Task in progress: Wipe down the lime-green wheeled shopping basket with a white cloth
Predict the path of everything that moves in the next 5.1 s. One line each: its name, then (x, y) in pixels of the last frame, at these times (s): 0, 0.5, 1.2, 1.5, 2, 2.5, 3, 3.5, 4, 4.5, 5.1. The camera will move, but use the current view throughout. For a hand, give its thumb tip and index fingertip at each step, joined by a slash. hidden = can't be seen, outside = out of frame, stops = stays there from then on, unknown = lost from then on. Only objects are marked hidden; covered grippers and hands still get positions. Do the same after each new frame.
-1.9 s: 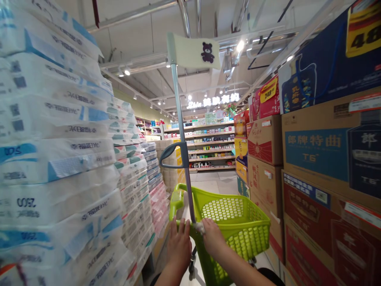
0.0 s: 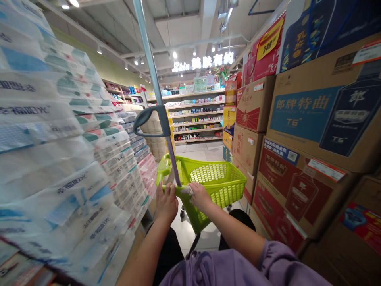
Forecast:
white cloth: (187, 191) (194, 190) (187, 192) (199, 192) (196, 192) (198, 191) (195, 193) (197, 191) (199, 193) (193, 196) (190, 190)
left hand: (173, 197)/(174, 185) (174, 197)/(173, 185) (174, 198)/(173, 186) (175, 198)/(174, 186) (176, 197)/(173, 186) (175, 199)/(174, 187) (172, 198)/(171, 187) (171, 200)/(171, 187) (184, 201)/(187, 188) stops
right hand: (194, 195)/(188, 187) (197, 194)/(192, 186) (195, 196)/(189, 187) (201, 194)/(196, 188) (201, 195)/(195, 187) (202, 195)/(197, 189) (198, 196)/(193, 190) (202, 195)/(196, 189) (202, 195)/(197, 190) (198, 199)/(190, 190) (196, 202)/(187, 194)

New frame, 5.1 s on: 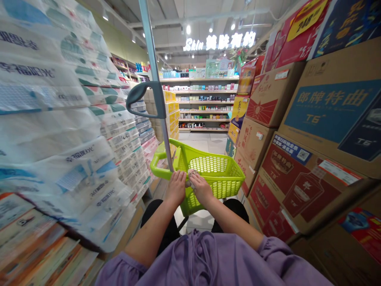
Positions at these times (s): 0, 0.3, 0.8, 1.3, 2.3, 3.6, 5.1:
right hand: (196, 187)/(188, 178) (191, 191)/(183, 182) (196, 182)/(190, 176) (194, 171)/(189, 164) (191, 181)/(185, 176) (190, 179)/(184, 174) (195, 177)/(190, 175)

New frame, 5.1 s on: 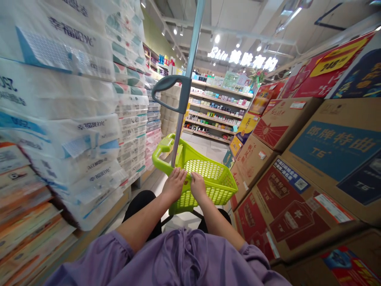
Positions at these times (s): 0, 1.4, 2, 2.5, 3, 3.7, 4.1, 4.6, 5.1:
white cloth: hidden (200, 180) (204, 178) (204, 180) (206, 181) (196, 179) (198, 174) (190, 172) (190, 173)
left hand: (182, 185)/(186, 172) (181, 185)/(188, 173) (175, 174)/(183, 164) (172, 173)/(179, 162) (175, 174)/(179, 163) (169, 172)/(175, 161) (178, 170)/(181, 167) (178, 175)/(180, 171) (180, 174)/(182, 171)
right hand: (193, 177)/(189, 174) (202, 182)/(197, 177) (208, 184)/(202, 177) (208, 186)/(202, 178) (208, 184)/(203, 178) (199, 179)/(194, 172) (200, 179)/(195, 171) (192, 178)/(187, 170) (192, 177)/(187, 170)

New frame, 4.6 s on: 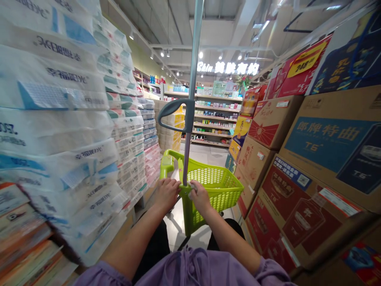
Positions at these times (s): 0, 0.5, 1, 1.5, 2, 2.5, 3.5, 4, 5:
lime-green wheeled shopping basket: (202, 187) (200, 184) (200, 184) (197, 181) (192, 177) stops
white cloth: (191, 185) (191, 186) hidden hidden hidden hidden (191, 176) (207, 177) (193, 184)
left hand: (179, 189)/(181, 185) (181, 188)/(183, 185) (181, 188)/(183, 186) (189, 190)/(189, 181) (202, 192)/(204, 179) (187, 183)/(188, 175) (188, 187)/(186, 177) (186, 188)/(187, 182) (190, 190)/(191, 179)
right hand: (193, 191)/(188, 183) (194, 190)/(188, 183) (197, 192)/(190, 183) (200, 191)/(193, 182) (211, 185)/(205, 181) (206, 179)/(205, 186) (196, 176)/(194, 176) (208, 171)/(209, 177) (195, 174)/(193, 169)

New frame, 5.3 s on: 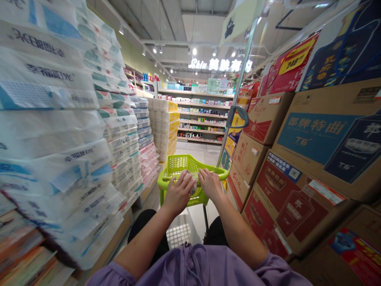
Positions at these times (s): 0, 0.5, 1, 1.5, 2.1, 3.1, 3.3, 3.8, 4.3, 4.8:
white cloth: (193, 183) (182, 185) (173, 185) (177, 188) (182, 186) (170, 186) (177, 186) (190, 182) (187, 182) (190, 183)
left hand: (188, 191)/(195, 181) (178, 191)/(183, 180) (171, 190)/(174, 179) (173, 192)/(176, 183) (181, 187)/(182, 178) (168, 189)/(171, 180) (177, 189)/(179, 181) (189, 189)/(192, 181) (188, 186)/(189, 178) (185, 186)/(191, 179)
right hand: (200, 174)/(199, 170) (200, 177)/(199, 172) (199, 177)/(198, 172) (198, 178)/(197, 173) (197, 179)/(196, 173) (197, 180)/(196, 174) (197, 180)/(196, 174) (197, 181)/(196, 175) (196, 184)/(193, 177) (194, 184)/(193, 177)

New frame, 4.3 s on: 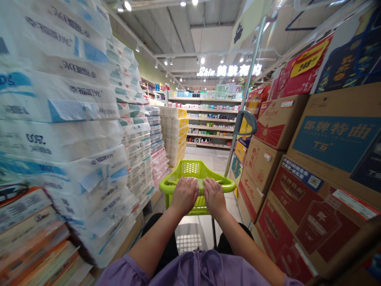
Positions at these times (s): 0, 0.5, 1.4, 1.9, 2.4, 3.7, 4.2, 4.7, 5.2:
white cloth: (198, 186) (201, 187) (203, 185) (203, 182) (201, 186) hidden (198, 191) (199, 190) (197, 195)
left hand: (198, 190)/(199, 182) (195, 190)/(201, 184) (207, 189)/(202, 190) (206, 191)/(203, 193) (207, 196)/(202, 197) unknown

